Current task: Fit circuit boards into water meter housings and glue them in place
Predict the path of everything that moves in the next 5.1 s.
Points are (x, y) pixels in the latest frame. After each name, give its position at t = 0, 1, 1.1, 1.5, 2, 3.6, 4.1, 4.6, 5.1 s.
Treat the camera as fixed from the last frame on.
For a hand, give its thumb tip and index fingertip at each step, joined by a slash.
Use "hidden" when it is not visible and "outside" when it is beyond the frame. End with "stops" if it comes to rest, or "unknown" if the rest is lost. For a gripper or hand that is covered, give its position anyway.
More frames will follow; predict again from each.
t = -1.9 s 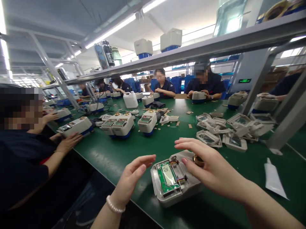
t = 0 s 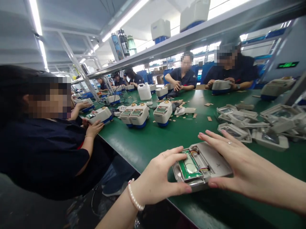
grey water meter housing with green circuit board: (202, 166) (210, 171) (209, 172) (211, 174) (213, 174) (208, 170) (205, 167) (206, 170) (207, 171)
left hand: (191, 192)/(188, 156) (197, 192)/(197, 183) (197, 195)/(194, 183) (199, 192)/(194, 172) (207, 195)/(193, 159) (188, 184)/(195, 186) (189, 178)/(186, 168) (192, 189)/(189, 173) (181, 186)/(194, 181)
right hand: (209, 175)/(202, 137) (217, 183)/(199, 141) stops

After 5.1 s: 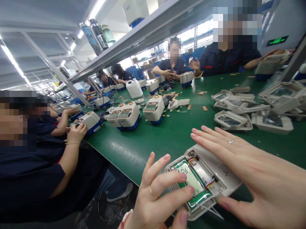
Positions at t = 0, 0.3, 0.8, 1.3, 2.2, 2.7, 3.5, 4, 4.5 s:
grey water meter housing with green circuit board: (206, 181) (205, 181) (205, 179) (205, 180) (206, 181) (206, 184) (205, 173) stops
left hand: (176, 202)/(191, 194) (176, 191)/(186, 185) (173, 181)/(183, 176) (181, 191)/(191, 194) (193, 227)/(187, 209) unknown

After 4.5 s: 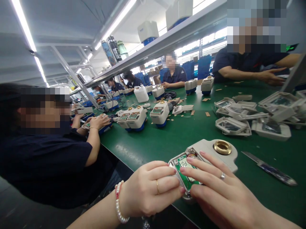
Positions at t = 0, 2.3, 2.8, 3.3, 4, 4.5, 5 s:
grey water meter housing with green circuit board: (202, 165) hidden hidden (212, 179) (216, 180) (218, 181) (219, 181)

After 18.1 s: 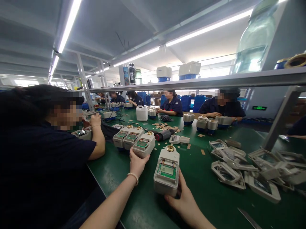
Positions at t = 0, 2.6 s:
left hand: (144, 152)/(135, 146) outside

